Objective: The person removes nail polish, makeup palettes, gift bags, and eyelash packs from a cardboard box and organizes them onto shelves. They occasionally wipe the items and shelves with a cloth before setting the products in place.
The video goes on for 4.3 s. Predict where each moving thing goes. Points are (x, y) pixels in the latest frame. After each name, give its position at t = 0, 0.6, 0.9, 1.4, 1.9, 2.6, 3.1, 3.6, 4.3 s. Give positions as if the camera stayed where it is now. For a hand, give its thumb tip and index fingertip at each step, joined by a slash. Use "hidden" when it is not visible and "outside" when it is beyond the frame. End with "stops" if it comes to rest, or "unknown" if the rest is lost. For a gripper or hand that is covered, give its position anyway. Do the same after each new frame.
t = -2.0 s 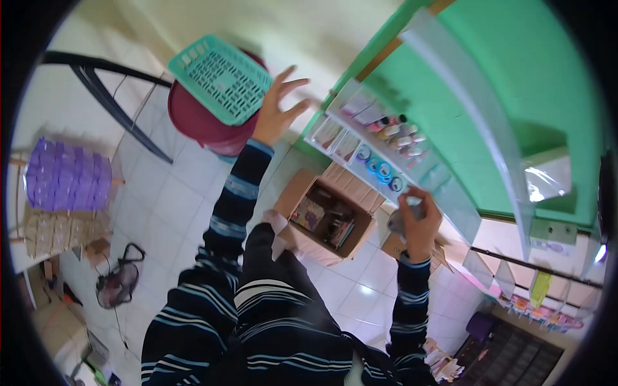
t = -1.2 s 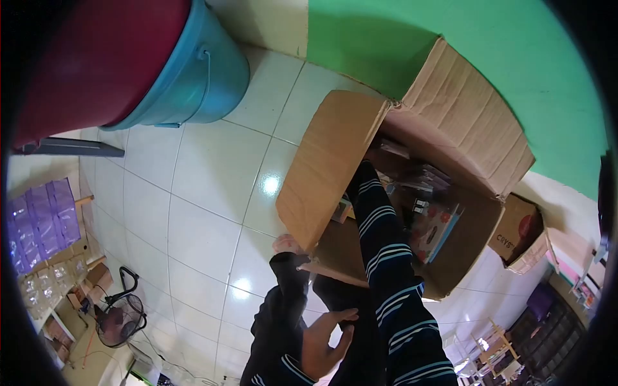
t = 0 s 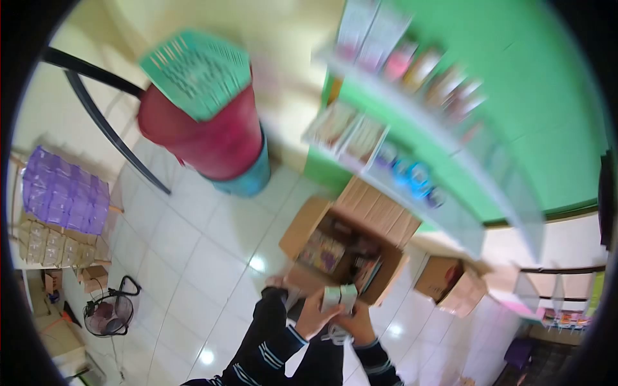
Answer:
grey cloth: (336, 334) hidden (494, 54) (433, 79) (435, 75) (541, 180) (387, 348) (326, 262) (400, 269)
small white carton: (331, 298) hidden outside (375, 18) (384, 9) (378, 7) stops
small white carton: (349, 297) hidden outside (403, 35) (405, 36) (405, 23) stops

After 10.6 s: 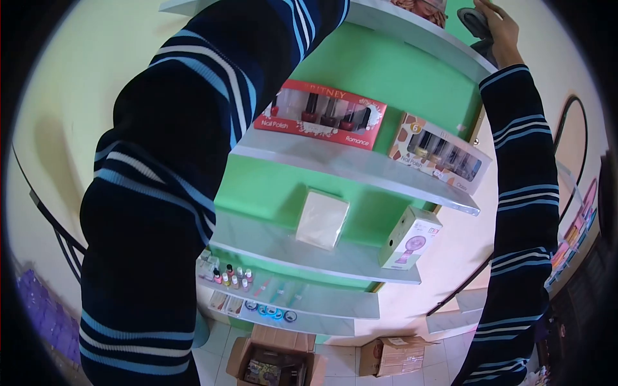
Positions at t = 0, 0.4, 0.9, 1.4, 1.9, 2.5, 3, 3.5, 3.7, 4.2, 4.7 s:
grey cloth: hidden hidden outside outside (255, 380) (232, 383) (224, 336) (236, 348) stops
small white and lilac carton: hidden hidden hidden hidden hidden (184, 275) (192, 269) (198, 263) (199, 264) (198, 263) hidden
dark nail polish bottle: hidden hidden hidden hidden (253, 373) (228, 367) (220, 313) (235, 328) stops

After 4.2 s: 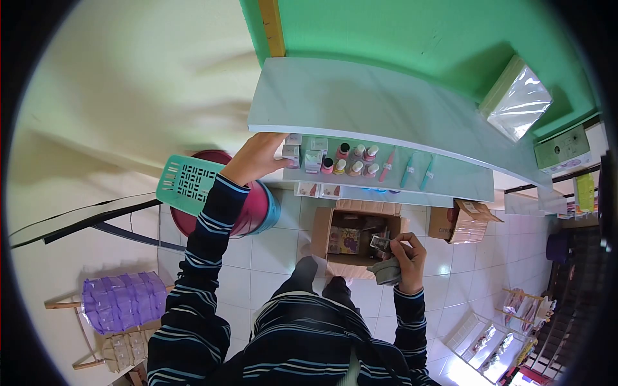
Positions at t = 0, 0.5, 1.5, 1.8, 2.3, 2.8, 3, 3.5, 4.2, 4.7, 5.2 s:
grey cloth: (386, 271) (386, 273) (391, 233) (352, 241) (288, 241) (279, 237) (278, 235) (284, 242) (397, 309) (370, 322) (379, 304)
holographic window box: hidden hidden hidden hidden hidden hidden hidden hidden (354, 234) (336, 234) (368, 248)
dark nail polish bottle: (380, 243) (381, 245) (377, 189) (341, 200) (335, 136) (330, 140) (331, 140) (328, 150) stops
left hand: (291, 163)/(297, 125) (314, 169)/(332, 136) (321, 183)/(320, 127) (362, 248)/(364, 229) (293, 255)/(299, 251) (284, 250)/(290, 243) (283, 248)/(289, 242) (292, 259)/(297, 254) (355, 261)/(355, 257) (331, 238)/(334, 230) (363, 256)/(359, 248)
right hand: (392, 242)/(395, 243) (392, 245)/(395, 245) (396, 185)/(392, 185) (357, 198)/(360, 191) (337, 134)/(347, 123) (322, 152)/(325, 143) (325, 154)/(326, 143) (353, 167)/(356, 152) (401, 308)/(401, 301) (374, 322)/(374, 316) (382, 306)/(384, 300)

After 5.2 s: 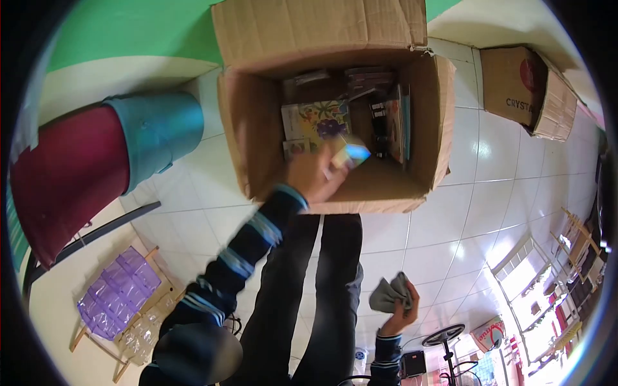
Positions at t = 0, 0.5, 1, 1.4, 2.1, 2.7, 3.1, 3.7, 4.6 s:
grey cloth: (389, 294) outside hidden hidden hidden hidden hidden hidden (376, 356)
holographic window box: (348, 154) outside hidden hidden hidden hidden hidden hidden hidden
left hand: (343, 172)/(331, 151) outside unknown
right hand: (395, 301)/(402, 284) outside unknown

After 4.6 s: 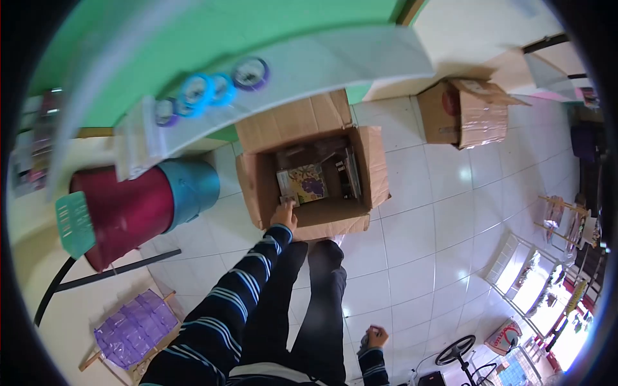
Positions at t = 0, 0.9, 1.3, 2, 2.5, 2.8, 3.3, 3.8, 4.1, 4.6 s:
grey cloth: (366, 342) (384, 305) hidden hidden hidden hidden hidden hidden hidden hidden
holographic window box: (289, 201) (332, 206) hidden hidden hidden hidden hidden hidden hidden hidden
left hand: (294, 215)/(293, 202) (327, 202)/(327, 193) unknown
right hand: (369, 328)/(370, 326) (389, 307)/(394, 299) unknown

